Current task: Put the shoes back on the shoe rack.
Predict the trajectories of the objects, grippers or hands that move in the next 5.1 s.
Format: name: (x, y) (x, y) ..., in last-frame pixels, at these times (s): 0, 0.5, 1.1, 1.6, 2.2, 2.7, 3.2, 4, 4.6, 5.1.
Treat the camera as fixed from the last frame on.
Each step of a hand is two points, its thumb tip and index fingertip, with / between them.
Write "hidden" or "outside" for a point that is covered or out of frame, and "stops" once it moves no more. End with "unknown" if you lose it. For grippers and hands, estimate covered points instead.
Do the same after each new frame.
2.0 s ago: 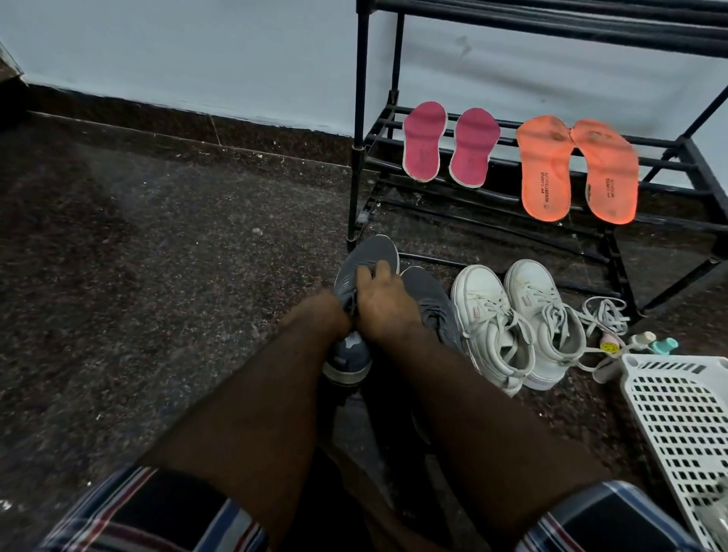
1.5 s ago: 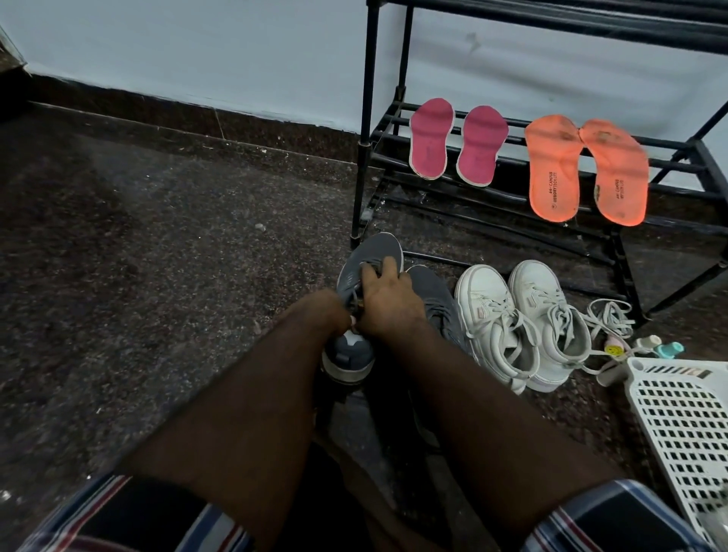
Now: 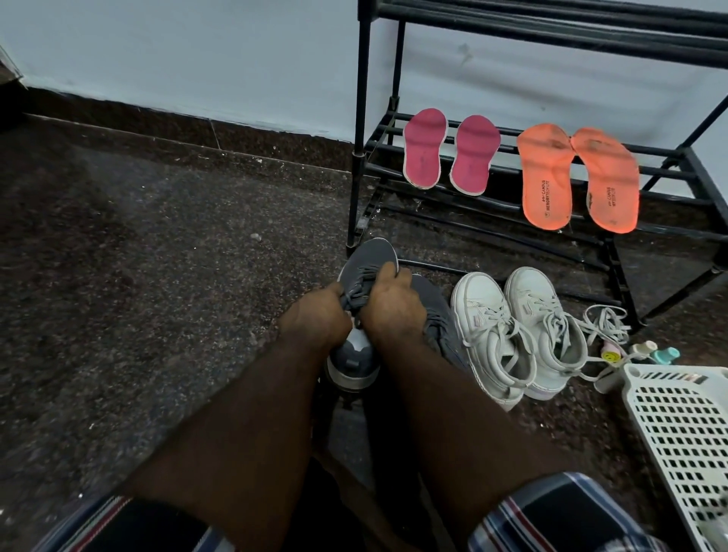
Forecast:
grey sneaker: (359, 310) (362, 322) (365, 349) (408, 299) outside outside outside outside stops
grey sneaker: (439, 326) (434, 368) (435, 365) (535, 337) outside outside outside outside stops
white sneaker: (493, 337) (493, 337) (493, 337) (493, 337) (493, 337) (493, 337) (493, 337) (506, 345) (465, 359) (468, 368)
white sneaker: (545, 331) (545, 331) (545, 331) (545, 331) (545, 331) (545, 331) (545, 331) (548, 334) (547, 381) (571, 444)
left hand: (341, 310)/(342, 302) (354, 348)/(343, 341) (356, 396)/(361, 396) (374, 369)/(379, 352) outside outside outside (521, 345)/(493, 309) (462, 365)/(444, 351) (449, 368)/(442, 380)
right hand: (378, 296)/(388, 275) (466, 355)/(481, 356) (450, 407)/(453, 394) (567, 438)/(600, 355) outside outside outside (587, 340)/(577, 328) (531, 430)/(510, 403) (510, 373)/(496, 355)

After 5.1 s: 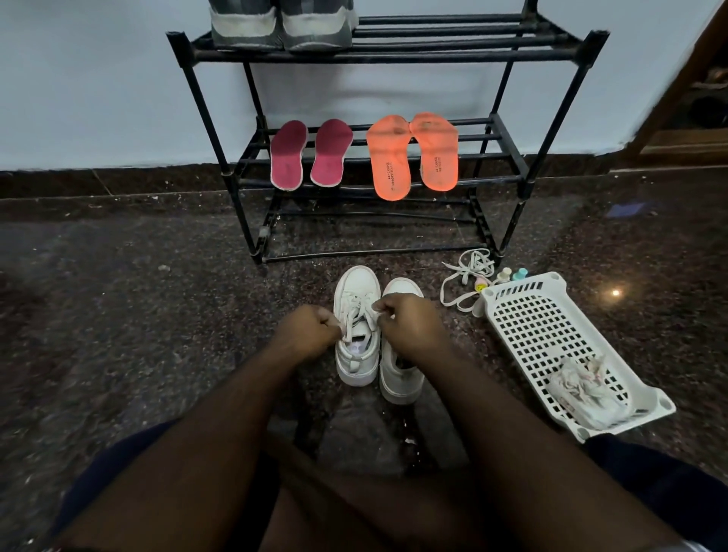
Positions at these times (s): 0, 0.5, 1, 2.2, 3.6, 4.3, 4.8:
white sneaker: (357, 324) (354, 323) (358, 324) (359, 306) (386, 253) outside (417, 6)
white sneaker: (402, 355) (402, 355) (402, 355) (415, 339) (470, 272) outside outside
left hand: (342, 329)/(336, 339) (352, 329)/(339, 314) (364, 318)/(360, 308) (406, 339)/(397, 332) (390, 286)/(382, 301) outside outside
right hand: (382, 317)/(373, 307) (362, 313)/(366, 296) (439, 313)/(439, 311) (418, 331)/(423, 323) (484, 281)/(477, 294) outside outside

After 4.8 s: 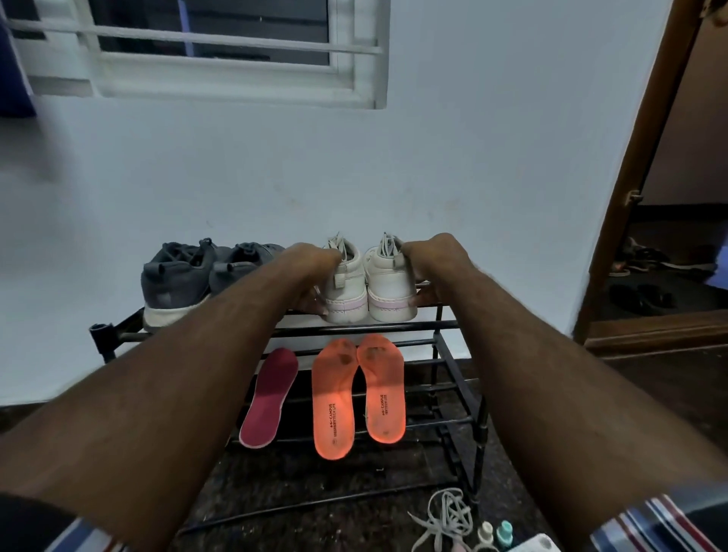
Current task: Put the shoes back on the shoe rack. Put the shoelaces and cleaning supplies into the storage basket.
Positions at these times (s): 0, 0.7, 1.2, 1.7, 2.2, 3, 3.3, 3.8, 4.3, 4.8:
white sneaker: (344, 282) (341, 276) (339, 296) stops
white sneaker: (390, 281) (387, 276) (389, 302) stops
white plastic basket: (535, 545) (535, 545) (535, 545) outside outside outside outside stops
left hand: (334, 269)/(335, 281) (348, 293)/(317, 273) outside outside outside outside outside outside outside outside
right hand: (396, 256)/(404, 266) (406, 259)/(412, 277) outside outside outside outside outside outside outside outside

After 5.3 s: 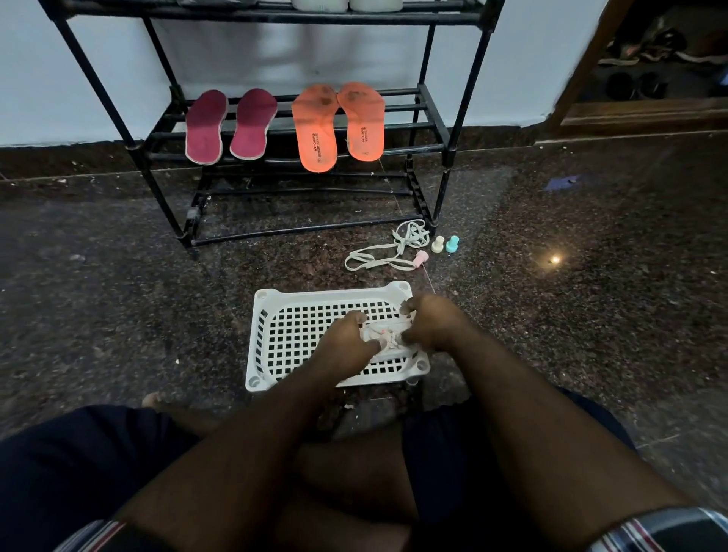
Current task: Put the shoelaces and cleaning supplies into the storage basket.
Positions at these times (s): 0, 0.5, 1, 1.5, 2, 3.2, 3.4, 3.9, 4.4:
crumpled white cloth in clear tub: (389, 338) (385, 353) stops
white shoelace: (378, 258) (378, 258) (375, 256) (339, 246) (301, 253) (325, 275) (329, 273) (330, 265) (328, 256)
left hand: (380, 338)/(363, 314) (377, 359)/(369, 342) (361, 300)/(368, 300) (334, 261)/(340, 232) (246, 244)/(244, 220) (315, 266)/(321, 267) (308, 258)/(314, 261) (325, 267)/(327, 274) (308, 255)/(317, 261)
right hand: (402, 341)/(404, 315) (405, 356)/(402, 341) (403, 267)/(407, 267) (342, 250)/(338, 249) (344, 254)/(342, 254) (325, 280)/(317, 289) (323, 272)/(305, 278) (333, 253)/(322, 250) (323, 238)/(304, 235)

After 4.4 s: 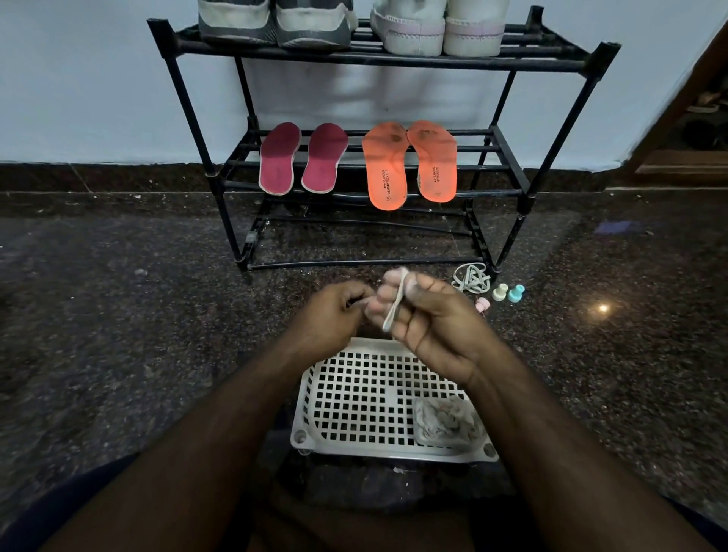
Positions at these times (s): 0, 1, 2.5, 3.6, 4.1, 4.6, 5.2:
white shoelace: (395, 302) (413, 302) (397, 309) (398, 323) (401, 325) (388, 309) (389, 317)
left hand: (375, 299)/(385, 308) (403, 328)/(401, 338) (381, 306)/(397, 319) (383, 309)/(403, 301) (388, 312)/(403, 300) (374, 293)/(380, 280) (386, 305)/(388, 271)
right hand: (398, 286)/(380, 282) (419, 277)/(402, 276) (397, 288)/(383, 290) (396, 310)/(379, 320) (397, 293)/(386, 319) (384, 310)/(392, 284) (395, 306)/(389, 296)

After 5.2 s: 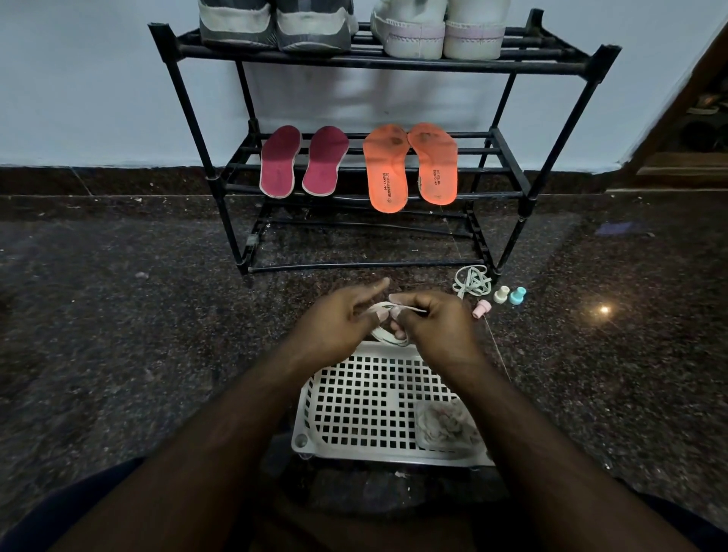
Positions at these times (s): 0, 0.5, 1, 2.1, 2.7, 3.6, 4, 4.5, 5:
white shoelace: (390, 320) (377, 317) (346, 355) (346, 362) (346, 363) (351, 366) stops
white shoelace: (472, 281) (472, 281) (472, 281) (472, 281) (472, 281) (472, 281) (444, 289) (369, 302) (384, 292)
left hand: (387, 308)/(389, 274) (365, 303)/(374, 298) (326, 339)/(327, 349) (329, 363)/(325, 362) (328, 366)/(334, 358) (365, 325)/(372, 322) (356, 318)/(363, 313) (362, 327)/(354, 288) (381, 310)/(387, 309)
right hand: (396, 309)/(391, 299) (390, 313)/(388, 301) (363, 346)/(359, 339) (362, 359)/(355, 356) (362, 365)/(348, 361) (430, 302)/(439, 303) (393, 293)/(400, 295) (386, 275)/(380, 258) (393, 282)/(389, 264)

